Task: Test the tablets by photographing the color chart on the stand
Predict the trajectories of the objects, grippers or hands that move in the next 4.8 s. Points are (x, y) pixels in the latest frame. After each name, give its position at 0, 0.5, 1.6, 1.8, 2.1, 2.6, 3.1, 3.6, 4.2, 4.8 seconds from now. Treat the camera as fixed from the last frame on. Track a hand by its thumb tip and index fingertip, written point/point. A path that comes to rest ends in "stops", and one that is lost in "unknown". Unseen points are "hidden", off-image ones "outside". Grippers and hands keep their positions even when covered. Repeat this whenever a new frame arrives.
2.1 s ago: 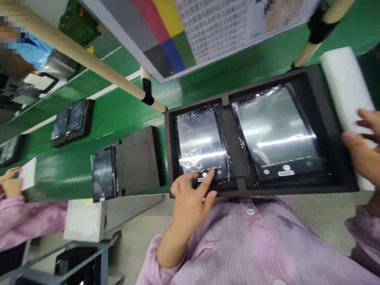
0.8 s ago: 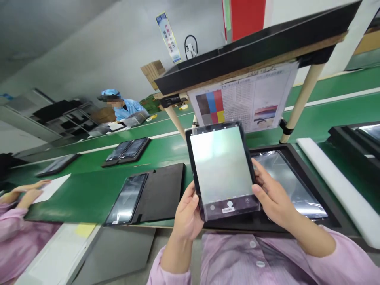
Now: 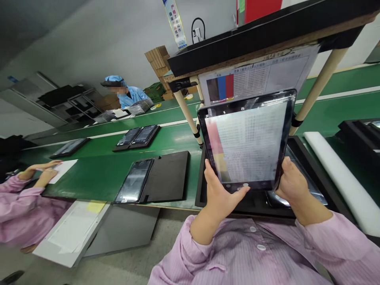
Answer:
black tablet with wrinkled film: (246, 144) (248, 145) (226, 166) stops
black tablet with clear film: (304, 178) (304, 178) (304, 178) (304, 178) (279, 162) (266, 152) (248, 138) (248, 139) (250, 147) (278, 165)
left hand: (247, 185)/(204, 158) (228, 182)/(207, 157) (207, 169)/(204, 164) (206, 169)/(205, 166) (207, 172)/(200, 162) (237, 182)/(235, 166) (245, 185)/(207, 158) (248, 183)/(206, 160) (216, 178)/(206, 159) (239, 169)/(231, 159)
right hand: (282, 153)/(253, 153) (283, 155)/(253, 154) (294, 168)/(298, 170) (295, 165)/(301, 175) (304, 166)/(304, 168) unknown

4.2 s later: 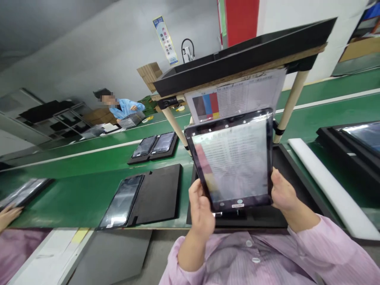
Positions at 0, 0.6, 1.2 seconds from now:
black tablet with clear film: (235, 162) (261, 178) (269, 175)
left hand: (205, 195)/(196, 174) (228, 183)/(221, 171) (234, 177)/(233, 167)
right hand: (272, 168)/(243, 161) (304, 156)/(285, 136) (278, 170)/(267, 166)

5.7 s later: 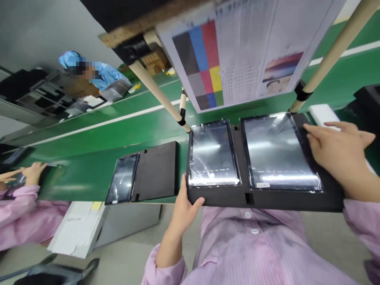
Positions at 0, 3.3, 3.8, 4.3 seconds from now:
black tablet with wrinkled film: (213, 154) (220, 149) stops
black tablet with clear film: (279, 152) (293, 150) stops
left hand: (199, 193)/(182, 172) (290, 184)/(293, 171) (235, 183)/(240, 173) (229, 185)/(230, 170)

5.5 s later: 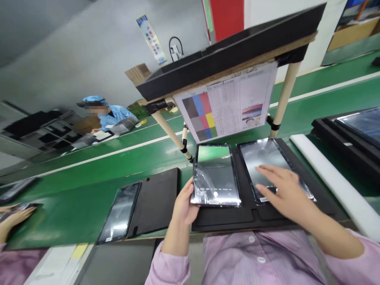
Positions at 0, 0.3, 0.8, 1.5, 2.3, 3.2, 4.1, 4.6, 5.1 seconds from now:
black tablet with wrinkled film: (215, 175) (224, 188) (230, 163) (236, 157) (230, 163) (227, 183) (205, 198) stops
black tablet with clear film: (272, 169) (272, 169) (272, 169) (272, 169) (272, 169) (272, 169) (272, 169) (301, 173) (248, 166)
left hand: (198, 184)/(198, 177) (200, 214)/(201, 197) (224, 215)/(191, 185) (242, 207)/(192, 192) (238, 209)/(190, 192) (197, 206)/(194, 191) (230, 185)/(225, 171) (302, 206)/(273, 177) (248, 216)/(203, 181)
right hand: (261, 183)/(255, 170) (243, 193)/(241, 168) (263, 169)/(240, 161) (267, 167)/(239, 165) (266, 172)/(242, 174) (261, 180)/(258, 140) (301, 159)/(297, 153) (319, 150)/(301, 147) (300, 165)/(261, 159)

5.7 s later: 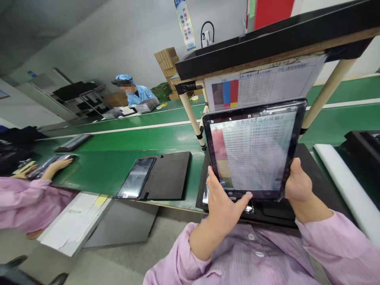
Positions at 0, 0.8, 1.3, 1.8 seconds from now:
black tablet with clear film: (254, 152) (252, 166) (291, 173) (291, 176)
left hand: (249, 191)/(208, 166) (209, 172)/(207, 161) (246, 167)/(240, 161) (249, 170)/(250, 156)
right hand: (299, 153)/(252, 155) (308, 164)/(282, 138) (355, 146)/(320, 128) (303, 165)/(287, 159)

